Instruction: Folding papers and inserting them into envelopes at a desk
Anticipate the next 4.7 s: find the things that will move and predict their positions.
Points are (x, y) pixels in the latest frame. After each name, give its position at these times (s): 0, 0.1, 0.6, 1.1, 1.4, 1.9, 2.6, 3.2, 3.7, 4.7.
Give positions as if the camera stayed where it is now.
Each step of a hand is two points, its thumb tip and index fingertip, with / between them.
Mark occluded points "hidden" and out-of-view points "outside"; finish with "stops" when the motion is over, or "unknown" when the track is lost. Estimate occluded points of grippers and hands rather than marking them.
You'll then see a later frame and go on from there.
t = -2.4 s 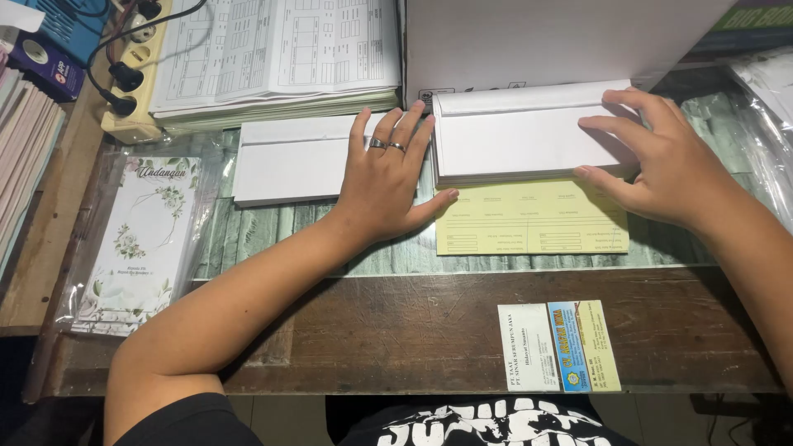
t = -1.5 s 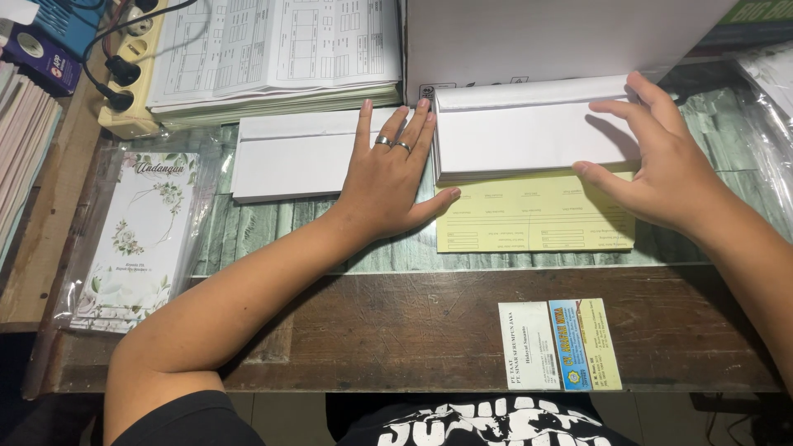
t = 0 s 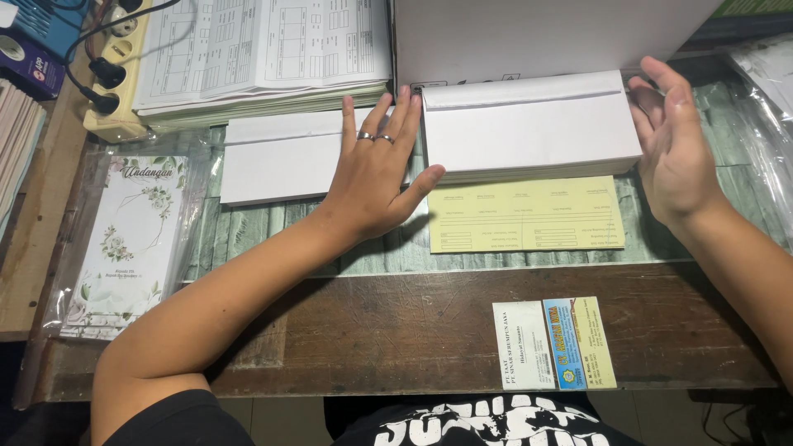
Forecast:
yellow printed form sheet: (525, 214) (525, 214) (525, 214) (525, 214) (525, 214) (525, 214) (525, 248) (535, 265) (532, 256) (526, 248)
left hand: (442, 170)/(420, 98) (417, 150)/(417, 83) (399, 164)/(420, 115) (416, 152)/(414, 113) (418, 151)/(416, 113) (472, 254)/(480, 199) (485, 267)/(479, 201) (486, 281)/(475, 212) (484, 256)/(479, 185) (452, 215)/(466, 174)
right hand: (681, 93)/(644, 65) (691, 94)/(655, 64) (683, 98)/(643, 69) (703, 94)/(648, 68) (701, 97)/(642, 72) (595, 182)/(613, 145) (510, 265)/(530, 216) (530, 244)/(537, 232) (558, 229)/(541, 222) (527, 338)/(518, 294)

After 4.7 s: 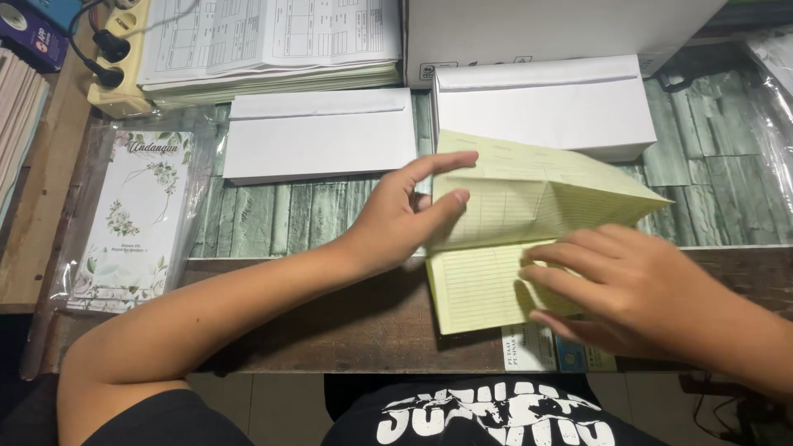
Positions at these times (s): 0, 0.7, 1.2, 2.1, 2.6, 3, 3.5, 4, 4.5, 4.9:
yellow printed form sheet: (535, 232) (507, 279) (497, 276) stops
left hand: (463, 197)/(477, 157) (419, 266)/(434, 221) (407, 264)/(413, 207) (411, 236)/(414, 204) (410, 238)/(413, 203) (412, 237)/(413, 204) (411, 237)/(419, 206) (412, 236)/(418, 206) (411, 236)/(420, 205) (407, 242)/(418, 206)
right hand: (534, 321)/(526, 278) (464, 292)/(440, 247) (417, 265)/(389, 240) (449, 263)/(425, 245) (478, 260)/(457, 241) (515, 257)/(498, 240) (568, 258)/(543, 232) (592, 255)/(565, 235) (606, 255)/(580, 234) (608, 247)/(590, 235)

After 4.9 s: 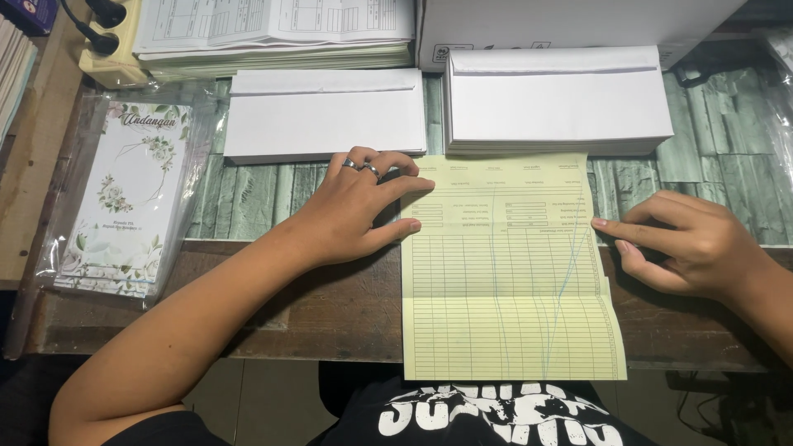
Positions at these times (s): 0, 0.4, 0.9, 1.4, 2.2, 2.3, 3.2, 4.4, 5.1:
yellow printed form sheet: (507, 264) (506, 264) (504, 265) (504, 268) (506, 262) (514, 253) (433, 271) (427, 247) (426, 257)
left hand: (415, 225)/(428, 189) (420, 251)/(427, 184) (418, 265)/(426, 183) (416, 264)/(426, 188) (421, 255)/(410, 238) (431, 269)/(415, 255) (434, 314)/(465, 272) (440, 313)/(486, 264) (437, 347)/(477, 270)
right hand: (619, 239)/(602, 226) (518, 274)/(499, 224) (483, 298)/(444, 227) (618, 279)/(593, 224) (667, 289)/(644, 262) (685, 250)/(674, 221) (514, 239)/(507, 170) (518, 229)/(543, 176) (584, 321)/(556, 250)

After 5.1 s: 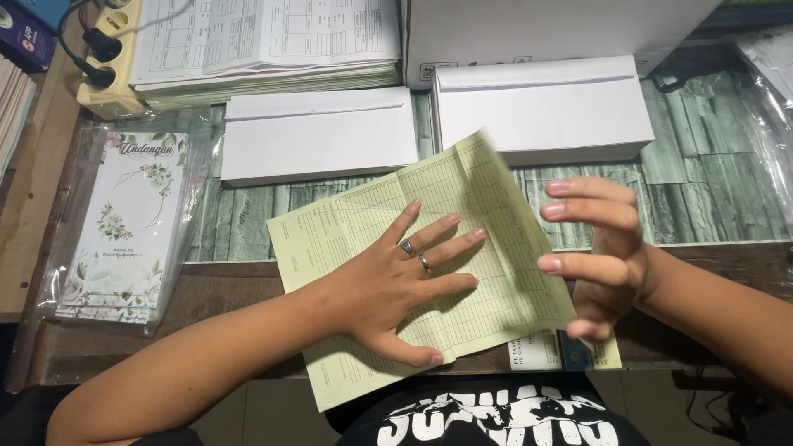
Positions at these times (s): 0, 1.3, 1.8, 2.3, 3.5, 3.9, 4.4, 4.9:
left hand: (440, 362)/(474, 283) (437, 320)/(454, 218) (434, 320)/(453, 223) (432, 320)/(455, 223) (440, 332)/(469, 256) (436, 329)/(462, 231) (435, 332)/(449, 217) (434, 333)/(450, 217)
right hand: (580, 329)/(549, 261) (510, 349)/(457, 211) (506, 364)/(454, 217) (489, 314)/(459, 201) (488, 292)/(469, 208) (501, 359)/(467, 248) (497, 373)/(457, 257) (495, 359)/(465, 225)

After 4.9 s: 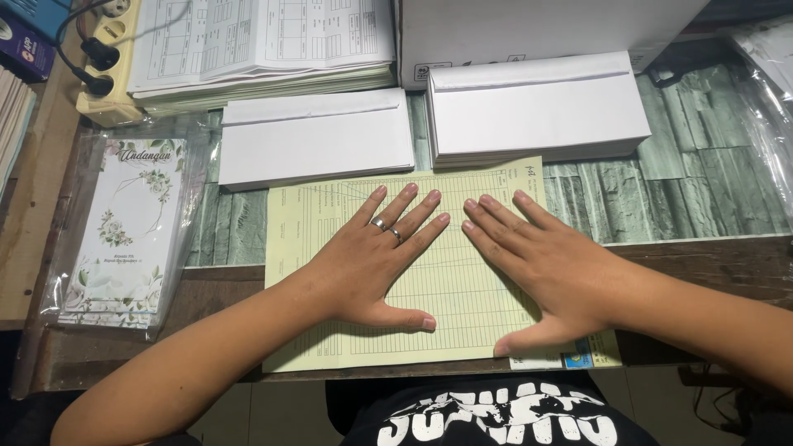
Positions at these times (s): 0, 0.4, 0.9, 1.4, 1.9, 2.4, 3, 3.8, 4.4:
yellow printed form sheet: (413, 263) (414, 262) (412, 264) (421, 280) (409, 269) stops
left hand: (434, 331)/(448, 216) (435, 329)/(449, 216) (432, 330)/(447, 218) (438, 357)/(459, 236) (426, 342)/(450, 221) (424, 342)/(448, 221) (423, 345)/(449, 222) (423, 349)/(436, 210) (441, 308)/(431, 234)
right hand: (495, 357)/(463, 224) (482, 331)/(455, 216) (483, 327)/(459, 221) (485, 296)/(463, 203) (492, 350)/(448, 240) (502, 340)/(457, 237) (497, 283)/(467, 203) (488, 311)/(449, 231) (492, 292)/(456, 220)

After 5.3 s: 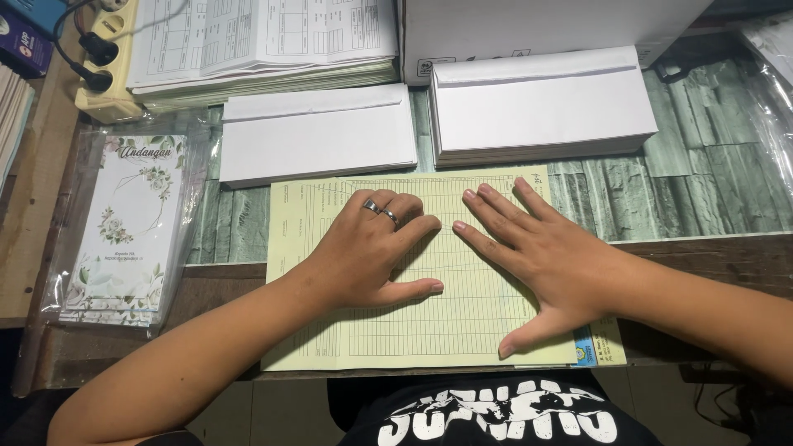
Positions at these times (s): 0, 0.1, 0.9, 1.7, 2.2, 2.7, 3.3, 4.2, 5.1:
left hand: (443, 287)/(431, 229) (444, 302)/(431, 230) (433, 342)/(472, 264) (433, 330)/(465, 258) (436, 330)/(465, 257) (435, 331)/(466, 256) (436, 331)/(467, 256) (436, 330)/(469, 255) (434, 328)/(444, 214)
right hand: (500, 357)/(454, 223) (499, 355)/(457, 218) (485, 296)/(466, 201) (495, 368)/(457, 219) (487, 320)/(466, 192) (485, 317)/(474, 195) (486, 316)/(475, 199) (485, 251)/(473, 219) (485, 312)/(455, 229)

